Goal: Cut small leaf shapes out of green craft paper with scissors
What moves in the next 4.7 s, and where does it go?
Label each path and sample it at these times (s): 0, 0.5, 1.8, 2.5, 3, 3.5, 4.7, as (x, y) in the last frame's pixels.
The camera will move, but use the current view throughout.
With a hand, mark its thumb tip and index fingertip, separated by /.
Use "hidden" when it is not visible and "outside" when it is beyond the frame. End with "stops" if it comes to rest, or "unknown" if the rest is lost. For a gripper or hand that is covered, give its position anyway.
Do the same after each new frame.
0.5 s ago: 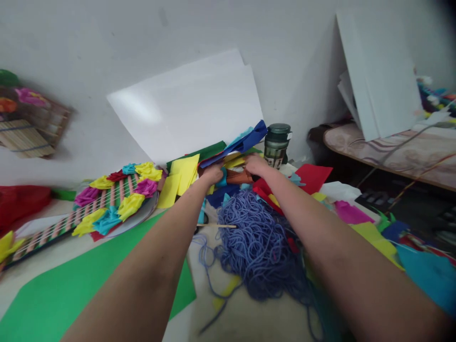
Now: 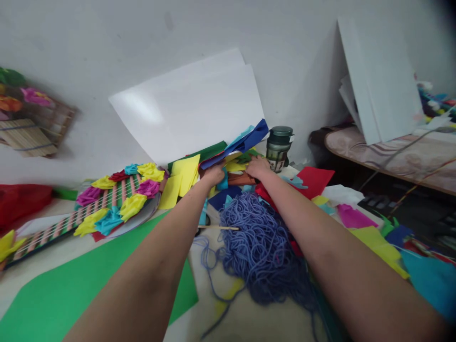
irregular green paper scrap: (249, 156) (250, 156) (251, 128) outside outside outside outside
stack of folded blue paper: (241, 143) hidden hidden (242, 176) stops
right hand: (246, 169)/(247, 169) (246, 171)/(245, 170) (229, 123)/(235, 127) (165, 195)/(170, 196) (164, 252)/(190, 230) unknown

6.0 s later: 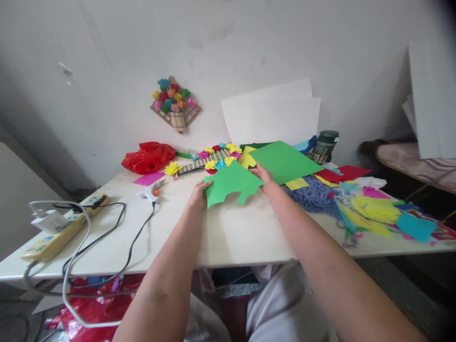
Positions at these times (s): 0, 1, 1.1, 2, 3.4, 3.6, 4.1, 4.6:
irregular green paper scrap: (232, 181) (228, 182) (227, 183) (226, 172) (226, 182) (223, 184) (232, 160) (229, 173)
left hand: (214, 183)/(215, 179) (192, 175)/(200, 181) (197, 175)/(204, 182) (210, 183)/(207, 183) (208, 180)/(209, 178) (203, 177)/(204, 176) (221, 182)/(208, 170) (222, 186)/(210, 171)
right hand: (255, 161)/(246, 172) (245, 179)/(252, 184) (244, 179)/(253, 185) (246, 174)/(247, 177) (244, 175)/(244, 176) (241, 181)/(245, 183) (238, 178)/(242, 180) (241, 177)/(243, 179)

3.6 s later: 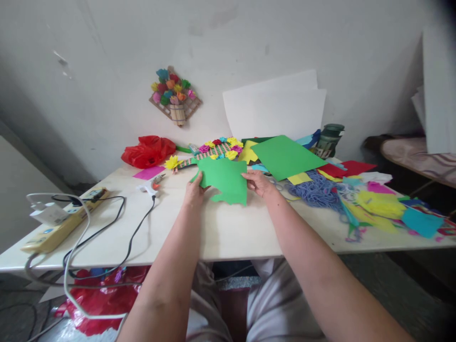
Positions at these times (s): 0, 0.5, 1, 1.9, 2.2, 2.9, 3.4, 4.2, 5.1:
irregular green paper scrap: (223, 179) (233, 154) (230, 167) (226, 158) (225, 164) (229, 162) (227, 159) (227, 159) (226, 167)
left hand: (203, 171)/(204, 170) (222, 176)/(208, 164) (223, 180)/(210, 165) (224, 185)/(221, 174) (225, 184)/(221, 173) (227, 186)/(224, 176) (225, 184)/(222, 175) (223, 182)/(219, 170) (221, 178)/(218, 175)
right hand: (242, 175)/(246, 177) (239, 172)/(243, 174) (242, 172)/(244, 173) (239, 178)/(244, 157) (239, 181)/(236, 172) (236, 184)/(234, 177) (235, 184)/(232, 175) (234, 184)/(231, 174) (234, 178)/(233, 174)

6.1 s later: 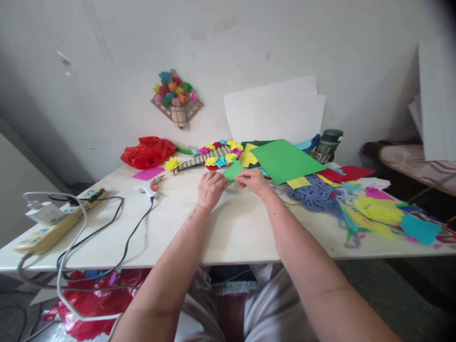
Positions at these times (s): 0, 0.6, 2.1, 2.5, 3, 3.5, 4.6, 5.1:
irregular green paper scrap: (231, 172) (213, 168) (219, 170) (221, 163) (224, 171) stops
left hand: (231, 186)/(229, 182) (196, 170)/(196, 174) (218, 175)/(217, 179) (222, 175)/(222, 181) (217, 177)/(220, 183) (213, 177)/(220, 180) (230, 180)/(231, 187) (219, 177)/(219, 183)
right hand: (233, 179)/(235, 181) (243, 168)/(237, 171) (222, 182)/(223, 185) (227, 180)/(227, 182) (227, 180)/(228, 183) stops

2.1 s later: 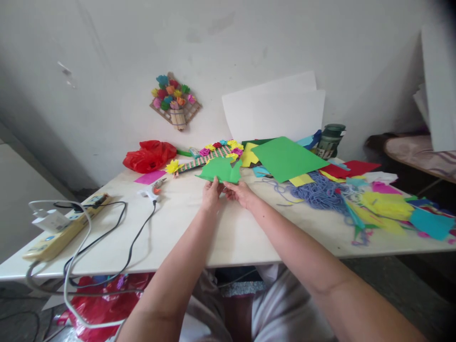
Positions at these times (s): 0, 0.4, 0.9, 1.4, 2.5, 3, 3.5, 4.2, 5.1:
left hand: (219, 176)/(218, 180) (223, 176)/(224, 182) (219, 178)/(222, 184) (214, 178)/(222, 181) (231, 181)/(233, 188) (220, 178)/(220, 184) (212, 178)/(213, 180) (205, 179)/(207, 181) (209, 179)/(213, 182)
right hand: (223, 183)/(224, 186) (229, 180)/(229, 183) (229, 181)/(230, 183) (227, 180)/(230, 184) (230, 180)/(233, 184) (226, 180)/(231, 186) (229, 180)/(233, 186) stops

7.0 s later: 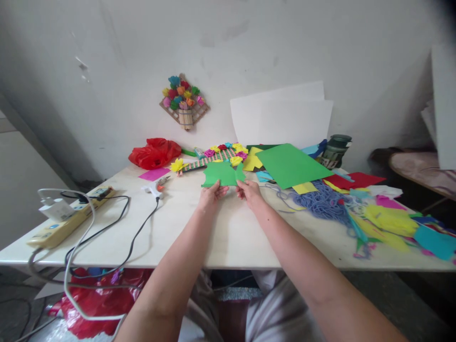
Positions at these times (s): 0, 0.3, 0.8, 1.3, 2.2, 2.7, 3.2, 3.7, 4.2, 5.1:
irregular green paper scrap: (222, 174) (222, 172) (218, 169) (220, 166) (219, 166) (225, 170) (226, 166) (228, 170) (232, 169) (228, 170)
left hand: (221, 181)/(222, 184) (224, 181)/(226, 183) (226, 183)/(224, 183) (227, 184)/(222, 180) (229, 183)/(229, 183) (226, 181)/(223, 181) (228, 182)/(226, 182) (225, 179)/(228, 184) (220, 177)/(223, 183) (208, 175)/(213, 181)

